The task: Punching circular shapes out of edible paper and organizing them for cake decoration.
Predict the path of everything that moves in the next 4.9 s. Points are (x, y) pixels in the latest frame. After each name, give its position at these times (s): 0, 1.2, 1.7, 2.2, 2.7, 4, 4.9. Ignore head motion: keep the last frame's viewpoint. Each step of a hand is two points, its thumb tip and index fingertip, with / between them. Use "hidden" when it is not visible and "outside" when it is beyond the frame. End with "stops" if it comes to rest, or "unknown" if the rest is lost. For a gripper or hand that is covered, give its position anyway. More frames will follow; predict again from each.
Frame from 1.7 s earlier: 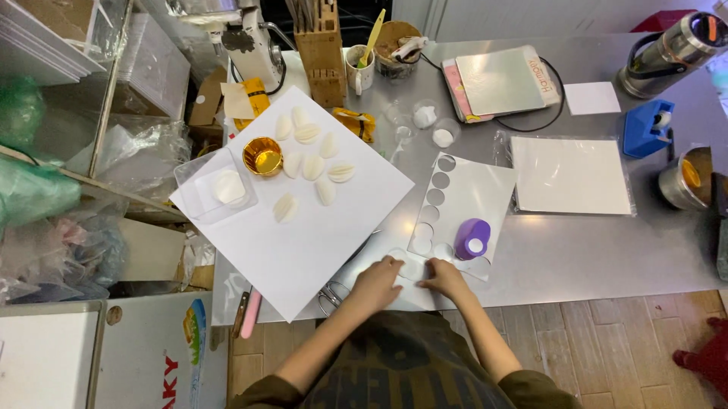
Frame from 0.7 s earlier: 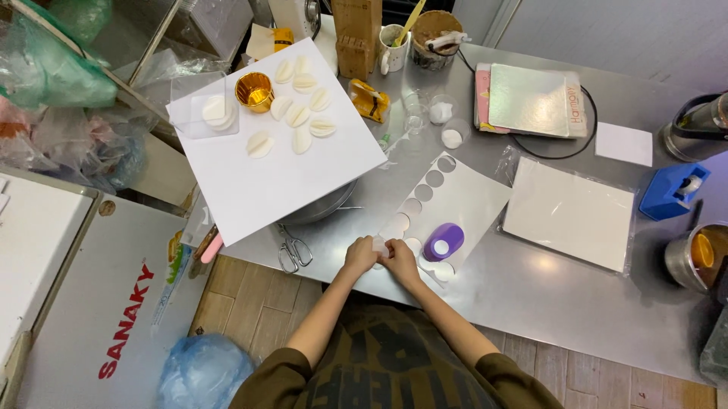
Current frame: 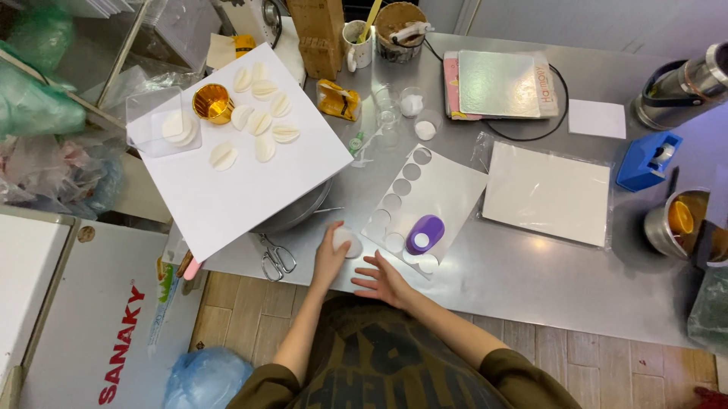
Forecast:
stack of white paper circles: (347, 243) (362, 271) (366, 257) (375, 257) (383, 253) (243, 205) (187, 124)
single white paper circle: hidden hidden hidden hidden (358, 243) (198, 220) (155, 256)
left hand: (348, 243)/(341, 222) (369, 281)/(370, 254) (375, 273)/(360, 258) (377, 272)/(376, 240) (354, 238)/(353, 233) (192, 225)/(185, 213) (147, 260)/(148, 249)
right hand: (372, 257)/(363, 259) (367, 250)/(355, 260) (388, 236)/(355, 244) (383, 239)/(360, 243) (388, 241)/(369, 226) (237, 215)/(237, 205) (173, 113)/(165, 109)

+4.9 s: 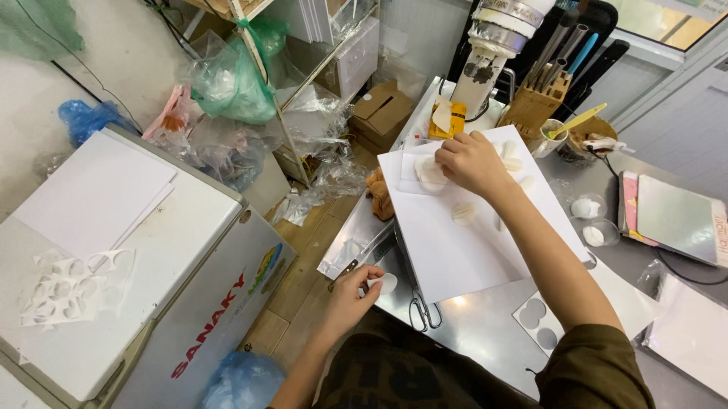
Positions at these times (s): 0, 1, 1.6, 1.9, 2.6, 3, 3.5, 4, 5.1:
single white paper circle: (387, 283) (392, 257) (368, 244) (340, 234) (339, 244) (344, 238) (347, 240) (347, 240) (350, 250)
metal scissors: (422, 309) (422, 309) (422, 309) (422, 309) (428, 316) (411, 299) (370, 277) stops
left hand: (380, 284)/(380, 274) (388, 254)/(391, 235) (362, 247)/(364, 223) (336, 240)/(337, 219) (335, 244)/(332, 237) (340, 239)/(337, 231) (345, 243)/(342, 235) (344, 244)/(341, 235) (348, 250)/(345, 244)
right hand: (445, 164)/(442, 159) (403, 255)/(404, 252) (381, 251)/(384, 249) (365, 305)/(365, 278) (426, 325)/(434, 299) (407, 312)/(416, 299) (360, 279)/(358, 274) (361, 279)/(357, 273) (357, 272)/(357, 276)

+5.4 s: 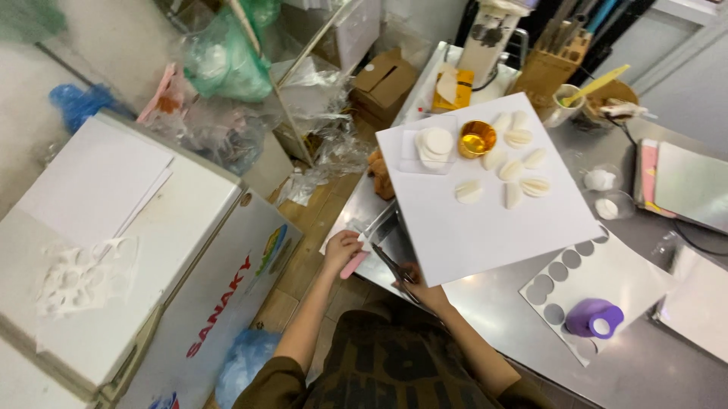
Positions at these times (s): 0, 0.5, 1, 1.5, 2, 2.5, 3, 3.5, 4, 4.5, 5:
single white paper circle: (363, 240) (467, 297) hidden hidden hidden hidden hidden hidden hidden hidden hidden
metal scissors: (395, 270) (433, 283) (473, 296) stops
purple circle punch: (593, 319) (593, 319) (593, 319) (593, 319) (615, 333) (568, 310) (611, 338) stops
white paper sheet with punched holes: (594, 286) (594, 286) (594, 286) (584, 297) (576, 290) (658, 307) (677, 340) (578, 354) (715, 353) outside (713, 333)
left hand: (361, 244)/(360, 237) (461, 292)/(458, 290) (534, 293)/(530, 291) (568, 320)/(559, 313) (614, 354)/(627, 314) (549, 316)/(572, 299) (640, 387)/(630, 371) (591, 366)/(575, 348) (695, 314)/outside outside outside
right hand: (394, 283)/(402, 273) (476, 296)/(477, 283) (582, 279)/(576, 273) (657, 263)/(647, 259) (631, 322)/(625, 326) (712, 358)/(693, 366) (720, 407)/(696, 404) outside outside outside outside/(711, 395)

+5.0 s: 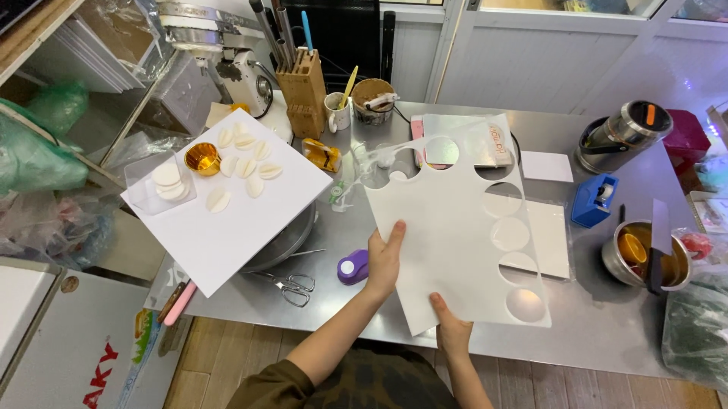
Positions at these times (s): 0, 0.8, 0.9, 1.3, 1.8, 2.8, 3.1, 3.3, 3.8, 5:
purple circle punch: (354, 267) (364, 261) (365, 261) (365, 260) (365, 260) (364, 254) (366, 259) (365, 258) stops
white paper sheet with punched holes: (455, 236) (404, 247) (402, 246) (400, 242) (392, 255) (400, 274) (402, 277) (400, 276) (397, 261) (388, 253)
left hand: (400, 223)/(408, 218) (359, 242)/(351, 242) (361, 242)/(353, 242) (362, 234)/(352, 234) (347, 235)/(345, 231) (363, 232)/(340, 230) (349, 239)/(346, 233) (345, 242)/(346, 236) (359, 230)/(344, 224) (356, 237)/(345, 237)
right hand: (436, 297)/(447, 283) (412, 287)/(416, 290) (411, 286)/(414, 289) (410, 283)/(412, 291) (393, 294)/(396, 298) (398, 317)/(400, 319) (398, 317)/(401, 320) (397, 316)/(400, 320) (394, 305)/(397, 306) (386, 293)/(391, 294)

